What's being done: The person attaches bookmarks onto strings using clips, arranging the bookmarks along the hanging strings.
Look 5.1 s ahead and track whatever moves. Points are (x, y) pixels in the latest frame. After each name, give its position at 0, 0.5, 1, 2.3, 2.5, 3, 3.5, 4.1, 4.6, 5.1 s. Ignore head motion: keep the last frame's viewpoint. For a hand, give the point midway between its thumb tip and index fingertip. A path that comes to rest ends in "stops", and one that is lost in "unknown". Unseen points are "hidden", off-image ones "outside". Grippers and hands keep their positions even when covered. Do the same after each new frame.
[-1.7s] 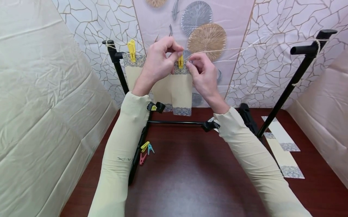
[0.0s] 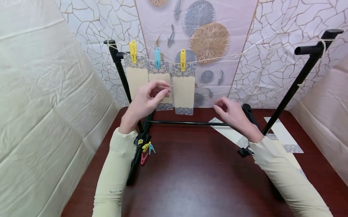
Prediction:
white bookmark with patterned ends: (229, 133) (229, 133) (229, 133) (228, 133) (228, 133) (228, 136) (228, 137) (227, 143) (227, 141) (227, 132)
light blue clothespin: (152, 149) (152, 149) (152, 149) (154, 152) (154, 152) (156, 152) (158, 153) (162, 151) (163, 142) (165, 132)
left hand: (171, 90) (170, 111) (170, 126) (160, 149) (159, 150) (160, 152) (161, 152) (166, 152) (171, 144) (173, 135)
right hand: (217, 106) (225, 118) (230, 129) (233, 134) (233, 134) (236, 140) (236, 139) (236, 142) (236, 139) (238, 134)

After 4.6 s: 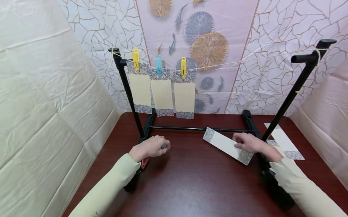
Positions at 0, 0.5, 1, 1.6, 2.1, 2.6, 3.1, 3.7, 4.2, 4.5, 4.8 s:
white bookmark with patterned ends: (227, 146) (227, 137) (225, 129) (222, 122) (221, 117) (217, 110) (217, 105) (215, 97) (212, 95) stops
light blue clothespin: (164, 146) (165, 136) (171, 128) (179, 116) (186, 105) (195, 95) (204, 84) (210, 64) stops
left hand: (171, 149) (174, 140) (180, 131) (188, 118) (193, 109) (202, 99) (208, 80) (211, 61) stops
right hand: (237, 144) (238, 139) (237, 134) (236, 128) (233, 125) (229, 120) (228, 116) (226, 109) (223, 107) stops

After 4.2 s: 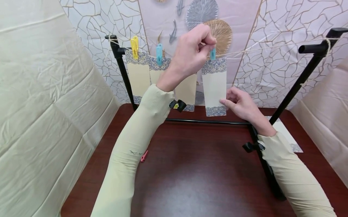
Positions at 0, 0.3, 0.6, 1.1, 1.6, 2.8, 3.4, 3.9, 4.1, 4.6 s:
left hand: (213, 47) (215, 47) (214, 49) (216, 53) (212, 53) (174, 105) (161, 120) (154, 132) (153, 135) (150, 143)
right hand: (225, 101) (225, 100) (224, 99) (223, 100) (225, 106) (252, 128) (270, 134) (278, 135) (280, 134) (284, 136)

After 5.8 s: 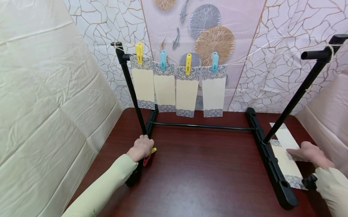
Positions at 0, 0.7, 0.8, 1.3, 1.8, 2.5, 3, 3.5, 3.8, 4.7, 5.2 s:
white bookmark with patterned ends: (288, 140) (288, 139) (291, 138) (300, 129) (312, 118) (336, 103) (336, 96) (336, 88) (325, 89) (268, 96) (253, 99)
yellow clothespin: (153, 150) (156, 139) (157, 139) (161, 136) (164, 133) (168, 130) (173, 121) (180, 107) (186, 99) (213, 78) (224, 67)
left hand: (154, 150) (158, 140) (159, 140) (164, 137) (168, 133) (174, 126) (178, 117) (184, 103) (190, 96) (221, 73) (227, 62)
right hand: (295, 151) (301, 145) (303, 144) (309, 138) (320, 131) (339, 123) unknown

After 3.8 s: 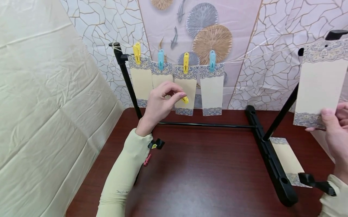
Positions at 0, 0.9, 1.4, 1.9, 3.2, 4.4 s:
white bookmark with patterned ends: (320, 85) (264, 93) (250, 97) (243, 94) (242, 91) (236, 88)
yellow clothespin: (184, 98) (210, 77) (221, 66) (229, 58) (243, 62) (242, 59)
left hand: (188, 94) (217, 72) (224, 60) (233, 49) (252, 54) (225, 57)
right hand: (327, 108) (278, 111) (263, 112) (256, 111) (252, 106) (269, 118)

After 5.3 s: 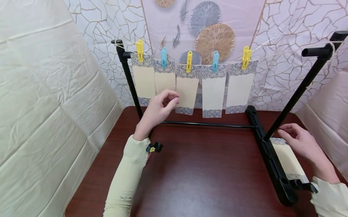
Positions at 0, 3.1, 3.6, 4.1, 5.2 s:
cream bookmark with patterned ends: (289, 161) (292, 163) (298, 158) (303, 153) (310, 138)
red clothespin: (149, 157) hidden hidden hidden (179, 123)
left hand: (182, 99) (159, 149) (162, 144) (169, 136) (184, 122)
right hand: (282, 130) (294, 154) unknown

